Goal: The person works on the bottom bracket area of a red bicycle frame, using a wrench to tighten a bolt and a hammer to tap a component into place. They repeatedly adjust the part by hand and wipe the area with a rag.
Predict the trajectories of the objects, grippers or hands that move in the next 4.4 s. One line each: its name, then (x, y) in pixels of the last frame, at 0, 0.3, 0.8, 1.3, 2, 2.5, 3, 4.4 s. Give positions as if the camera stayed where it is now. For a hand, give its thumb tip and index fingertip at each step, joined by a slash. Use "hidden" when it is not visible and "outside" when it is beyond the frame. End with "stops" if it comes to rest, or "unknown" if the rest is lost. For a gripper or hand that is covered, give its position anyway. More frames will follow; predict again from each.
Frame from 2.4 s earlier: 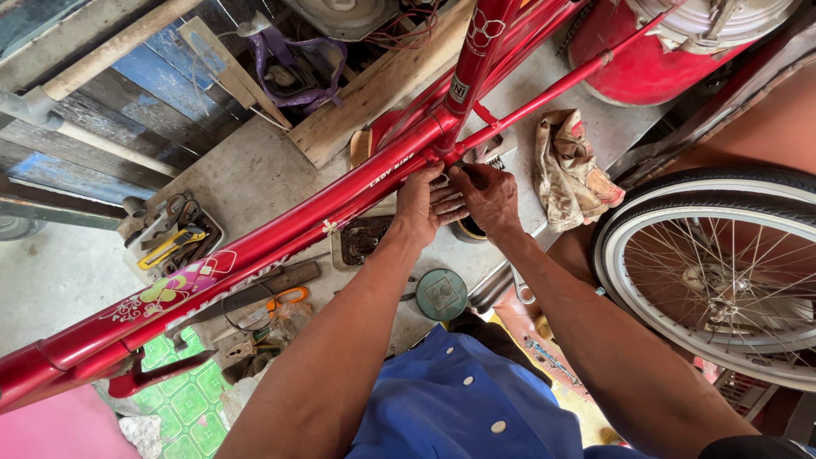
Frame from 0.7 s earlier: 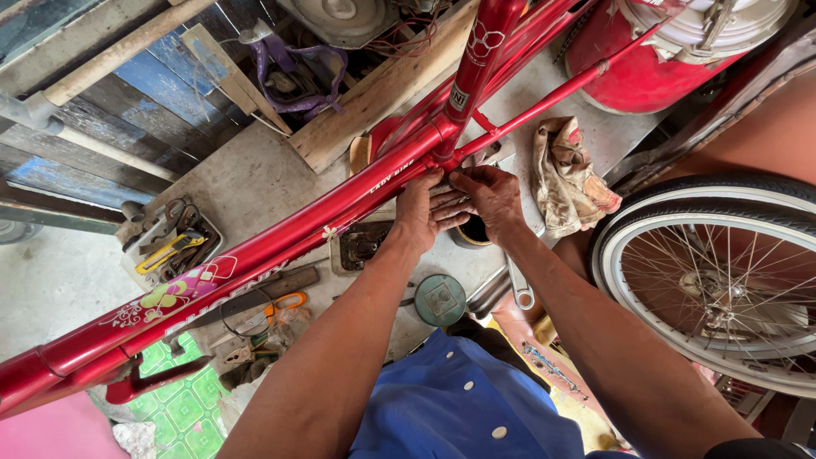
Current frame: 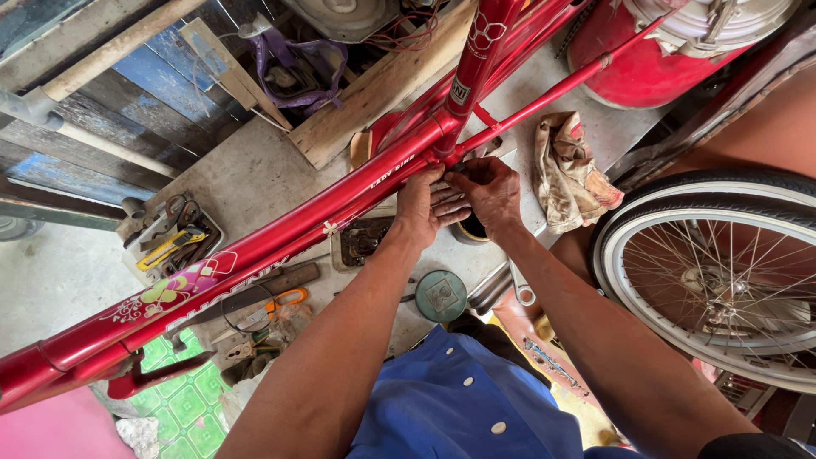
left hand: (439, 166)/(452, 179) (440, 166)/(451, 178) (443, 167)/(452, 180) (441, 167)/(452, 180) (445, 169)/(450, 181) (457, 169)/(450, 179) stops

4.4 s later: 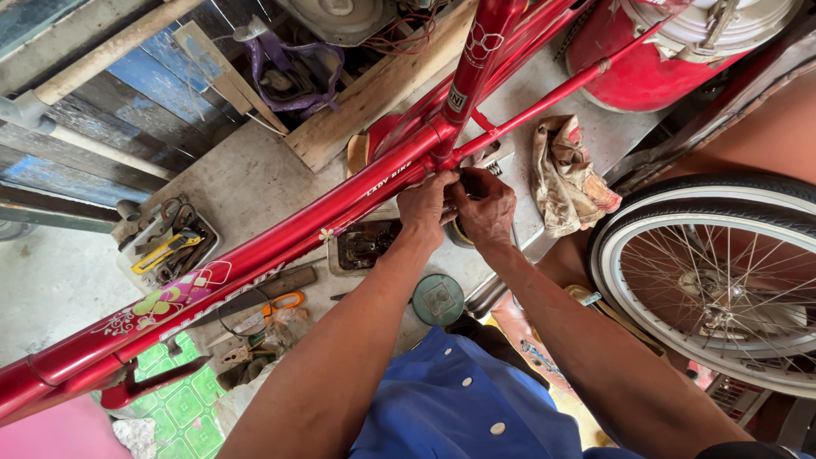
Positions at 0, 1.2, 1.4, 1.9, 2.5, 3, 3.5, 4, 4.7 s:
small dark metal bottom bracket cup: (468, 182) (462, 179) (465, 179) (470, 184) (470, 182) (457, 181) stops
left hand: (454, 174)/(452, 183) (437, 167)/(441, 181) (440, 171)/(443, 182) (453, 173)/(450, 181) (454, 173)/(449, 181) (439, 175)/(445, 182) (433, 175)/(435, 184) (435, 170)/(434, 181) (445, 181)/(445, 184)

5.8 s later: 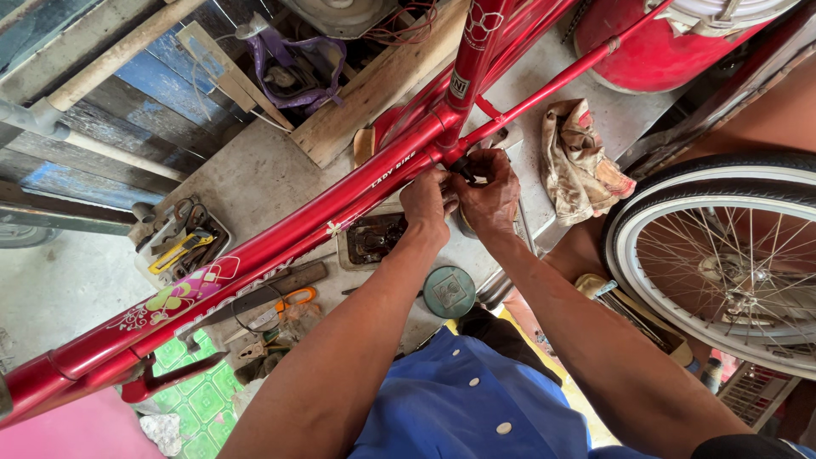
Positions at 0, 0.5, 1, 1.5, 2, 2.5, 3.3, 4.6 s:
left hand: (444, 171)/(446, 176) (455, 163)/(449, 174) (431, 171)/(439, 176) (449, 161)/(449, 169) (448, 161)/(445, 167) (449, 163)/(451, 172) (465, 159)/(450, 154) (447, 169)/(447, 175)
right hand: (453, 176)/(473, 159) (456, 173)/(467, 164) (470, 159)/(457, 166) (465, 161)/(464, 164) (454, 175)/(473, 164) (454, 174)/(474, 164) (461, 171)/(475, 156) (470, 162)/(462, 167)

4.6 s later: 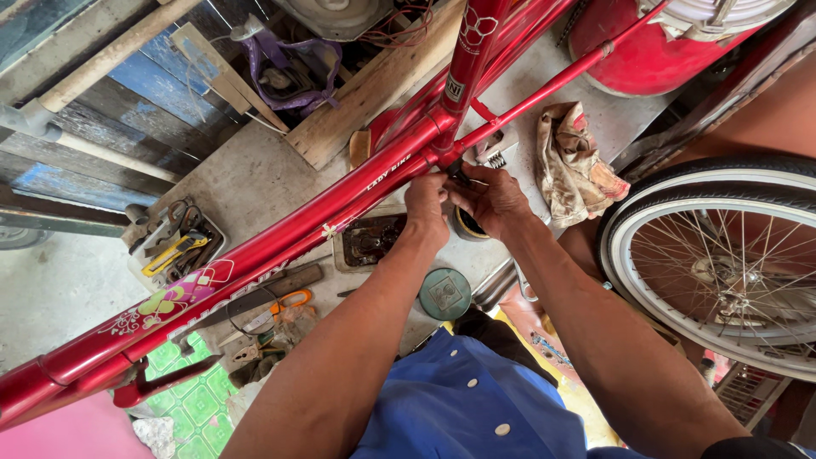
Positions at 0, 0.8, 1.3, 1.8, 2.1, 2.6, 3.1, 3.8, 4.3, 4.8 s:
left hand: (443, 171)/(443, 177) (440, 166)/(445, 169) (445, 159)/(441, 173) (446, 157)/(450, 166) (446, 157)/(445, 165) (447, 157)/(444, 164) (447, 159)/(446, 169) (445, 158)/(444, 171) (446, 159)/(442, 173) (445, 161)/(443, 159)
right hand: (466, 164)/(458, 169) (467, 163)/(458, 169) (466, 162)/(455, 165) (456, 168)/(462, 168) (455, 173)/(465, 168) (450, 175)/(467, 164) (464, 162)/(456, 166) (467, 155)/(454, 165) stops

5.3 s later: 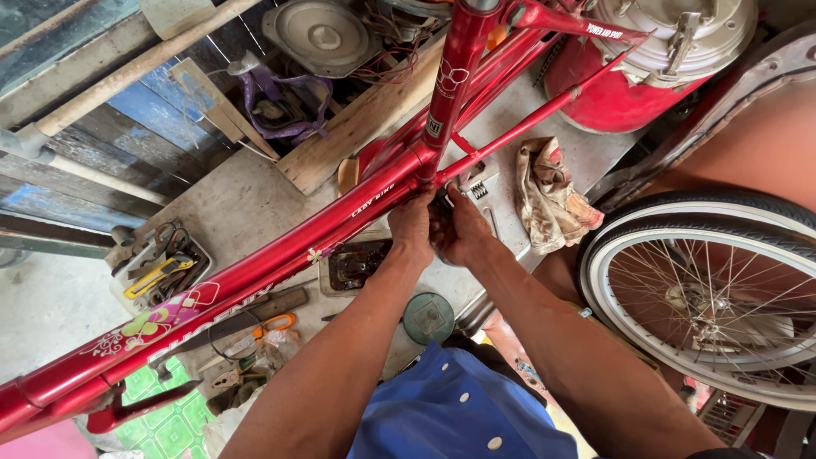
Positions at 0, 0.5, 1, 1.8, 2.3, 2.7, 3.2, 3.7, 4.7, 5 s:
left hand: (431, 186)/(428, 185) (431, 185)/(429, 183) (435, 191)/(435, 198) (447, 188)/(420, 212) (431, 187)/(430, 195) (445, 189)/(437, 197) (450, 183)/(430, 194) (439, 184)/(435, 199) (431, 180)/(435, 194) (436, 182)/(435, 191)
right hand: (450, 183)/(433, 201) (447, 186)/(436, 192) (454, 190)/(440, 204) (455, 203)/(461, 193) (431, 204)/(447, 196) (439, 196)/(444, 201) (438, 201)/(455, 191) (438, 199)/(443, 197) (440, 187)/(439, 203) (432, 207)/(448, 202)

